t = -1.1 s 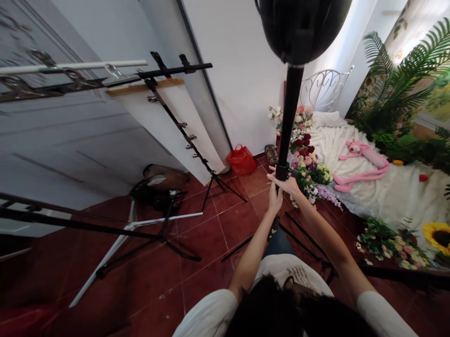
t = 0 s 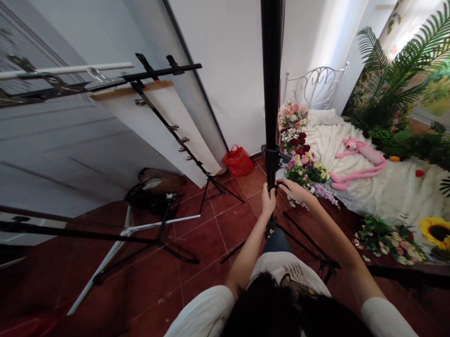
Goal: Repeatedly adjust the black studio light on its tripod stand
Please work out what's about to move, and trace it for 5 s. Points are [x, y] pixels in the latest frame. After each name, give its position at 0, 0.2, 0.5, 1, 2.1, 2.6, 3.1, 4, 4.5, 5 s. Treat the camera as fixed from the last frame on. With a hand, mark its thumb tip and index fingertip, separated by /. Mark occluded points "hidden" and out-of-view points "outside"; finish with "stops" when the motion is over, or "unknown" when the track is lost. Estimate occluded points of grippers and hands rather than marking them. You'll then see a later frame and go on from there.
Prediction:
black studio light on tripod stand: [271, 140] [270, 141] [269, 141] [274, 141] [275, 146] [271, 175] stops
black studio light with red stripe on tripod stand: [411, 276] [411, 276] [411, 276] [411, 276] [411, 276] [411, 276] [411, 276] outside outside outside
right hand: [279, 187]/[276, 183] [279, 182]/[277, 182] [276, 178]/[279, 178] [281, 180]/[275, 184] [284, 189]/[284, 191] [345, 240]/[342, 237] [416, 300]/[416, 294] [417, 286]/[416, 305] outside outside

